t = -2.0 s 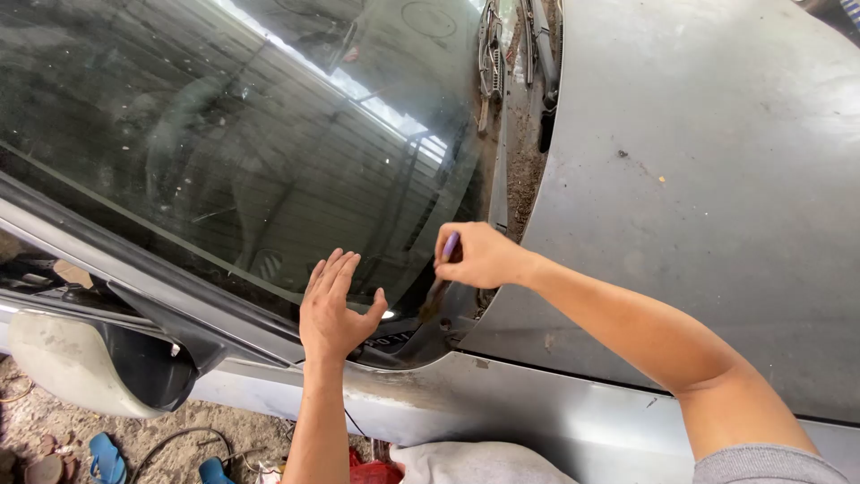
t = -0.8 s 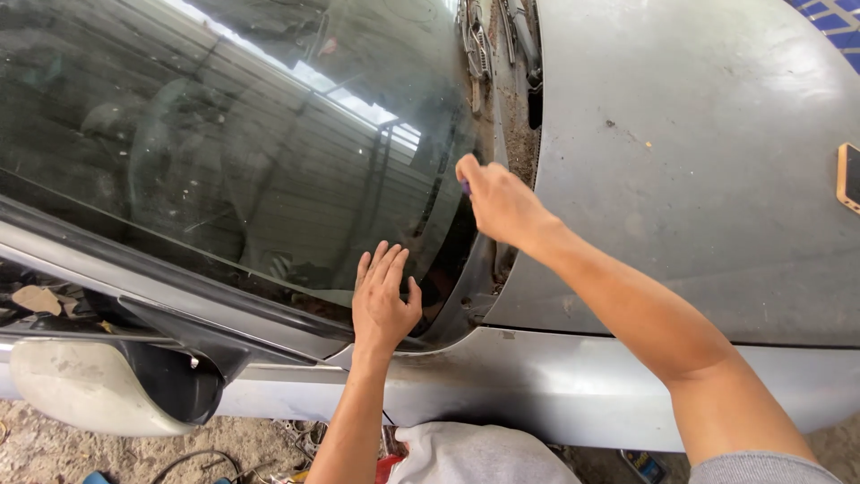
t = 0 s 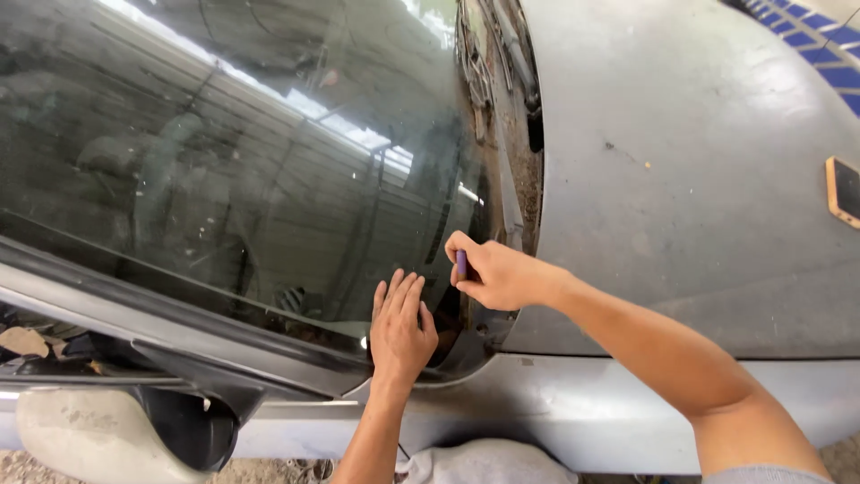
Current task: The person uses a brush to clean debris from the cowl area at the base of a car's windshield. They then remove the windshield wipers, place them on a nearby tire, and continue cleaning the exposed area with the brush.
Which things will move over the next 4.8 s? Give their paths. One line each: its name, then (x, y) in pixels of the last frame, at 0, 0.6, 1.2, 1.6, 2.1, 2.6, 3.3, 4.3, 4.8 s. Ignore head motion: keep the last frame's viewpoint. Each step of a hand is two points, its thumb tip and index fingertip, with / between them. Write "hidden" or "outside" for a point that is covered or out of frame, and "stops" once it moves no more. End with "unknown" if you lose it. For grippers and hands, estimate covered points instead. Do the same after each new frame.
paintbrush with purple-tipped handle: (462, 285) (476, 263) (496, 305) (521, 276) (517, 282) (482, 251) (520, 251) (575, 206) (595, 209)
left hand: (419, 303)/(421, 278) (417, 302)/(421, 279) (423, 303)/(425, 281) (421, 304)/(424, 281) (423, 301)/(425, 280) (427, 303)/(427, 279) (432, 303)/(429, 279) (430, 304)/(428, 282) (483, 249)/(478, 234)
right hand: (458, 290)/(457, 268) (481, 259)/(485, 227) (493, 303)/(492, 284) (524, 265)/(524, 258) (511, 274)/(513, 268) (482, 267)/(479, 242) (506, 253)/(513, 247) (587, 187)/(599, 192) (633, 183)/(630, 191)

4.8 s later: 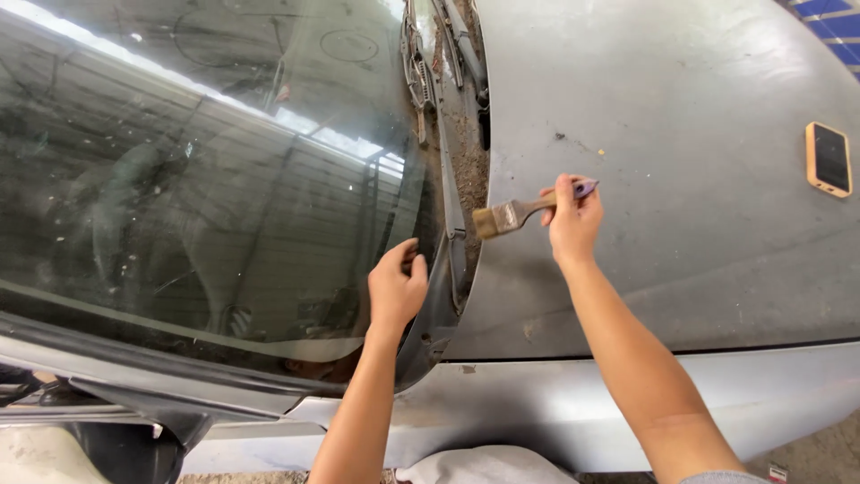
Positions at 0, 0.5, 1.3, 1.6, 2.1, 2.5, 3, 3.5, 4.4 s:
paintbrush with purple-tipped handle: (529, 207) (533, 222) (528, 202) (501, 195) (457, 222) (458, 226) (460, 229) (465, 215) (499, 169)
windshield wiper with long grey arm: (441, 134) (445, 124) (431, 126) stops
left hand: (419, 258)/(416, 242) (463, 198)/(446, 194) (455, 200)/(446, 204) (452, 201)/(445, 203) (452, 196)/(441, 203) (457, 192)/(442, 195) stops
right hand: (564, 178)/(563, 186) (570, 197)/(565, 205) (558, 180)/(559, 185) (497, 167)/(502, 167) (436, 206)/(450, 205) (439, 231)/(456, 215) (438, 231)/(461, 223) (443, 207)/(465, 203) (479, 130)/(485, 158)

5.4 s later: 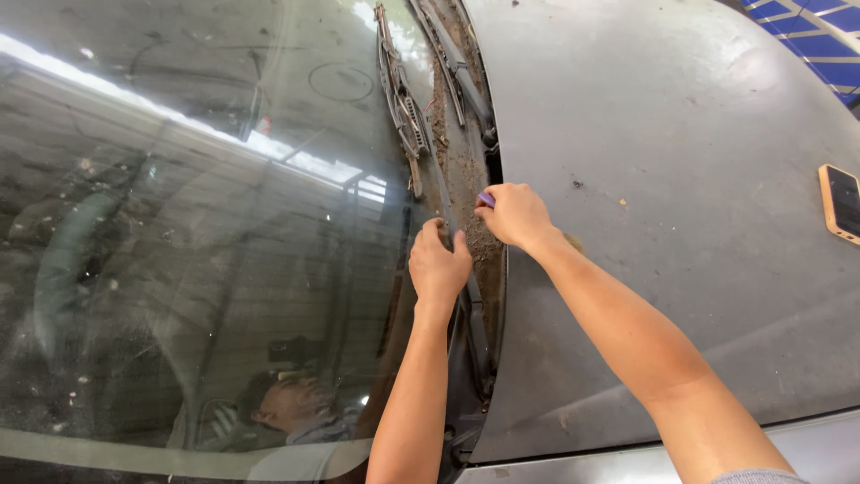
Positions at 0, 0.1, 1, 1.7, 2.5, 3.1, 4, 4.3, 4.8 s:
paintbrush with purple-tipped handle: (489, 202) (482, 190) outside hidden outside outside outside hidden outside
left hand: (459, 234)/(441, 223) (448, 215)/(440, 205) outside unknown
right hand: (479, 211)/(482, 212) (463, 199)/(464, 197) outside unknown

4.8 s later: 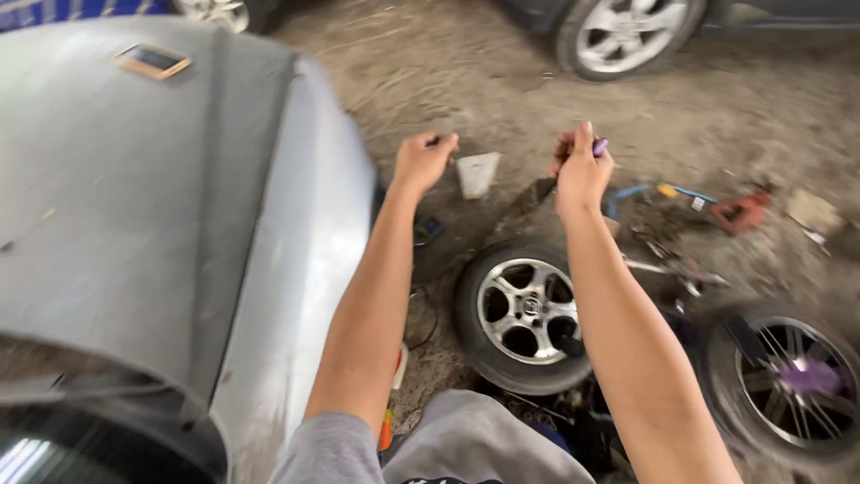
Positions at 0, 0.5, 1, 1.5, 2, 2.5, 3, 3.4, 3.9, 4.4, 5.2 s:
paintbrush with purple-tipped handle: (550, 184) (211, 124) (82, 227) (158, 331) (126, 333) (95, 298) (179, 187) (211, 274) (199, 300) (200, 183) (168, 283)
left hand: (460, 138)/(451, 149) (178, 178)/(183, 193) (43, 318)/(55, 319) (64, 363)/(60, 371) (97, 343)/(77, 346) (112, 347)/(92, 347) (169, 347)/(170, 343) (186, 348)/(184, 349) (189, 350)/(187, 351) (184, 324)/(174, 327) (173, 331)/(169, 332)
right hand: (584, 125)/(562, 139) (202, 53)/(206, 102) (43, 208)/(60, 198) (130, 339)/(123, 332) (95, 337)/(84, 331) (61, 298)/(64, 283) (168, 173)/(171, 168) (201, 264)/(207, 251) (192, 295)/(197, 282) (193, 168)/(199, 160) (159, 277)/(163, 268)

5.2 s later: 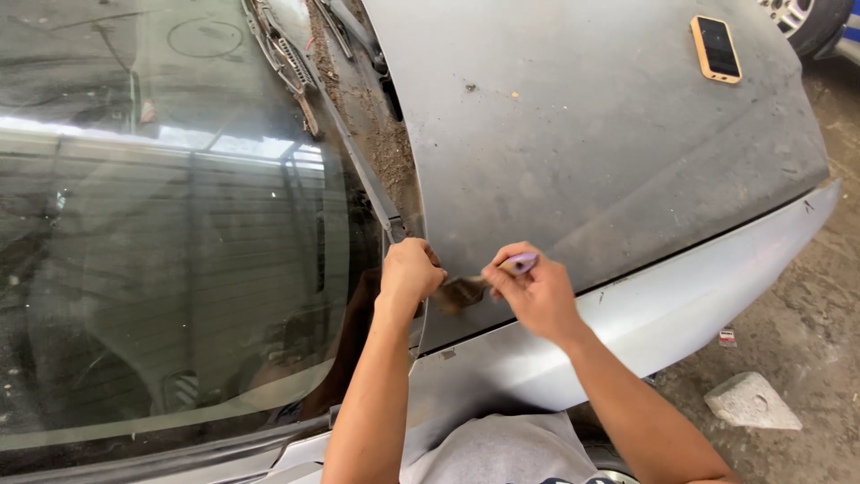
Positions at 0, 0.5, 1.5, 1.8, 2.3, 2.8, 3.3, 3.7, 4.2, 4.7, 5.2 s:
paintbrush with purple-tipped handle: (484, 280) (504, 226) (524, 192) (563, 156) (562, 119) (489, 138) (463, 147) (533, 72) (494, 62) (428, 160) (424, 204)
left hand: (437, 274)/(435, 267) (442, 279)/(422, 260) (423, 263)/(431, 266) (421, 264)/(430, 265) (422, 263)/(430, 264) (423, 263)/(431, 263) (424, 262)/(432, 264) (423, 263)/(431, 263) (425, 263)/(434, 266) (396, 242)/(405, 248) (397, 202)/(379, 218)
right hand: (486, 268)/(496, 266) (509, 210)/(525, 207) (533, 177)/(536, 180) (574, 143)/(582, 145) (575, 106)/(580, 105) (498, 121)/(501, 121) (477, 125)/(478, 124) (546, 62)/(549, 59) (505, 41)/(508, 43) (419, 130)/(427, 130) (407, 179)/(410, 176)

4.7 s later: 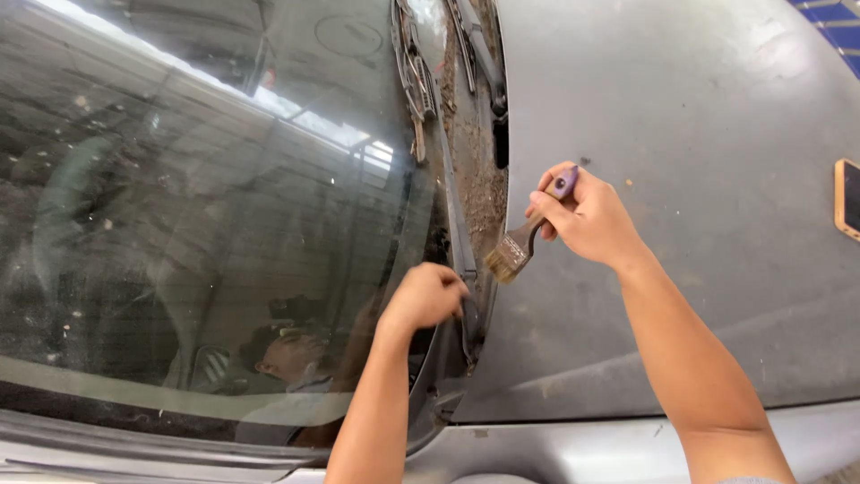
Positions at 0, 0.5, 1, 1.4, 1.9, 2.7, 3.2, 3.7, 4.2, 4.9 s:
paintbrush with purple-tipped handle: (531, 226) (505, 262) (489, 272) (462, 302) (423, 331) (410, 303) (406, 255) (411, 209) (412, 254) (410, 275)
left hand: (463, 290)/(468, 297) (475, 248)/(451, 256) (459, 245)/(454, 248) (457, 240)/(455, 239) (449, 223)/(449, 218) (378, 199)/(373, 192) stops
right hand: (533, 194)/(541, 196) (497, 232)/(500, 230) (480, 235)/(490, 236) (427, 295)/(458, 279) (378, 331)/(409, 315) (364, 296)/(388, 280) (374, 240)/(389, 231) (400, 212)/(415, 209) (405, 273)/(414, 259) (383, 273)/(395, 262)

